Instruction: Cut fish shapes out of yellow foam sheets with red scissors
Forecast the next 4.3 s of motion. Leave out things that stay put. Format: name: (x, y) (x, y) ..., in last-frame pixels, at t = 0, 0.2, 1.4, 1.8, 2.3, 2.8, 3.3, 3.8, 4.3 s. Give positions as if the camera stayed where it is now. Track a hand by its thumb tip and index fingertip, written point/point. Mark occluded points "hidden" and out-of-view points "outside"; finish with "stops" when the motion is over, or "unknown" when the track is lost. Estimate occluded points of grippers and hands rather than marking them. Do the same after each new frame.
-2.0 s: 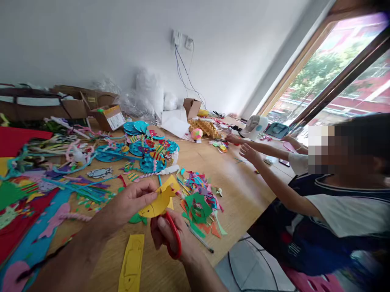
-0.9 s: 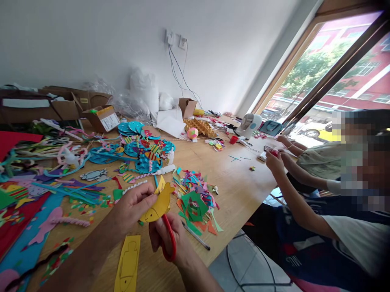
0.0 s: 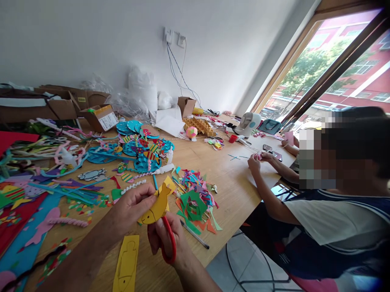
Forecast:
red-handled scissors: (168, 228) (168, 229) (181, 229) (193, 214) (180, 198) (182, 191) (174, 197) (164, 218) (164, 217)
yellow foam fish cutout: (157, 208) (157, 209) (168, 203) (167, 199) (160, 213) (156, 189) (147, 186) (146, 186) (149, 187)
left hand: (161, 195)/(155, 206) (159, 195)/(153, 207) (171, 198)/(165, 200) (166, 197)/(163, 196) (159, 210)/(166, 199) (164, 190)/(162, 192) (159, 189)/(157, 191) (156, 184)/(156, 186) (157, 183)/(156, 188)
right hand: (158, 216)/(151, 235) (158, 217)/(152, 237) (173, 215)/(171, 235) (190, 203)/(184, 220) (165, 211)/(171, 204) (163, 192)/(170, 189) (158, 199)/(165, 199) (153, 210)/(157, 229) (153, 207)/(155, 227)

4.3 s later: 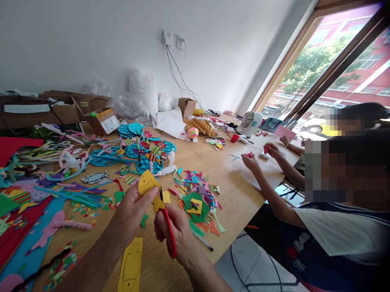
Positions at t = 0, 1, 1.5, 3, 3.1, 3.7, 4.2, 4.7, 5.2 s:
yellow foam fish cutout: (151, 189) (153, 190) (153, 191) (152, 195) stops
left hand: (159, 185)/(158, 190) (161, 188)/(163, 191) (160, 188)/(160, 196) (161, 193)/(166, 192) (161, 194)/(166, 191) stops
right hand: (155, 209)/(159, 230) (159, 208)/(162, 232) (158, 212)/(164, 237) (159, 222)/(167, 237) (159, 222)/(167, 236) (160, 223)/(167, 237) (158, 222)/(169, 237) stops

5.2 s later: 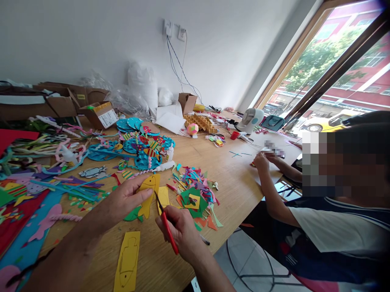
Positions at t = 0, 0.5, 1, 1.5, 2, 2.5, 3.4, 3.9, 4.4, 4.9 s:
yellow foam fish cutout: (149, 193) (150, 192) (152, 194) (152, 195) (156, 198) (157, 199) (156, 204) (156, 206) (154, 209) (153, 211)
left hand: (158, 188)/(164, 183) (161, 186)/(162, 183) (162, 191)/(162, 187) (162, 189)/(161, 191) (164, 190)/(162, 194) (164, 190)/(163, 195) (164, 191)/(160, 199) (164, 190)/(160, 200) (164, 193)/(163, 202) (161, 195)/(161, 202)
right hand: (153, 218)/(167, 230) (155, 215)/(163, 231) (159, 211)/(158, 231) (157, 209)/(159, 230) (160, 210)/(159, 227) (162, 208)/(159, 227) (162, 208)/(161, 228) (161, 208)/(162, 228) (155, 211)/(160, 229) (156, 212)/(163, 231)

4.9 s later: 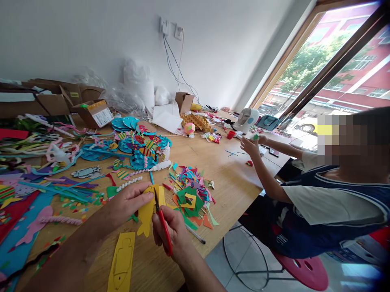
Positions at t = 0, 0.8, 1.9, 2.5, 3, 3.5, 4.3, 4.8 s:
red-handled scissors: (162, 220) (161, 221) (161, 226) (165, 228) (167, 231) (170, 238) (175, 239) (175, 232)
yellow foam fish cutout: (146, 211) (143, 214) hidden hidden hidden (147, 226) (148, 226) (121, 193)
right hand: (150, 212)/(157, 230) (148, 214)/(156, 233) (149, 223)/(160, 245) (153, 226)/(165, 241) (157, 232)/(172, 242) (159, 242)/(175, 248) (165, 242)/(180, 250) (168, 225)/(171, 247)

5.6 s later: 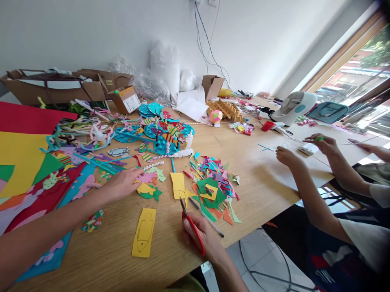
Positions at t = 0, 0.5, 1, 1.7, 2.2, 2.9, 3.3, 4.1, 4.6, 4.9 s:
red-handled scissors: (190, 223) (202, 220) (194, 228) (197, 196) (199, 182) (204, 163) (193, 196) (184, 196) stops
wide yellow foam piece with fish outline: (178, 185) (178, 185) (180, 184) (177, 166) (163, 156) (168, 151) (152, 145) (155, 148) (157, 149) (158, 150)
left hand: (141, 182)/(144, 180) (164, 190)/(169, 184) (180, 179)/(181, 173) (175, 165)/(177, 157) (162, 157)/(161, 148) (175, 160)/(175, 165) (176, 159)/(174, 161) (179, 163)/(176, 164) (180, 163)/(178, 165) (182, 163)/(180, 164)
right hand: (181, 218)/(188, 236) (190, 224)/(197, 229) (182, 229)/(194, 234) (182, 196)/(184, 200) (192, 180)/(196, 184) (186, 167)/(193, 164) (182, 185)/(185, 199) (173, 189)/(179, 205) (175, 185)/(179, 207) (175, 188)/(180, 207)

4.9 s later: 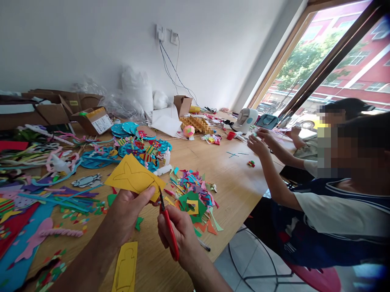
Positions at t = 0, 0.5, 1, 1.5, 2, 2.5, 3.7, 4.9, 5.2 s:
wide yellow foam piece with fish outline: (135, 178) (137, 179) (140, 180) (140, 180) (141, 181) (143, 182) (143, 185) (148, 187) (148, 187)
left hand: (160, 187)/(158, 187) (160, 189)/(159, 192) (162, 191)/(160, 194) (161, 191)/(159, 196) (162, 191)/(162, 196) (163, 192)/(162, 199) (162, 192)/(160, 196) (166, 196)/(156, 211) (165, 197)/(157, 209)
right hand: (156, 213)/(163, 232) (158, 212)/(163, 234) (159, 211)/(165, 232) (159, 217)/(164, 234) (158, 217)/(164, 234) (158, 219)/(166, 234) (157, 221)/(167, 239) (161, 216)/(164, 236) (160, 217)/(169, 235)

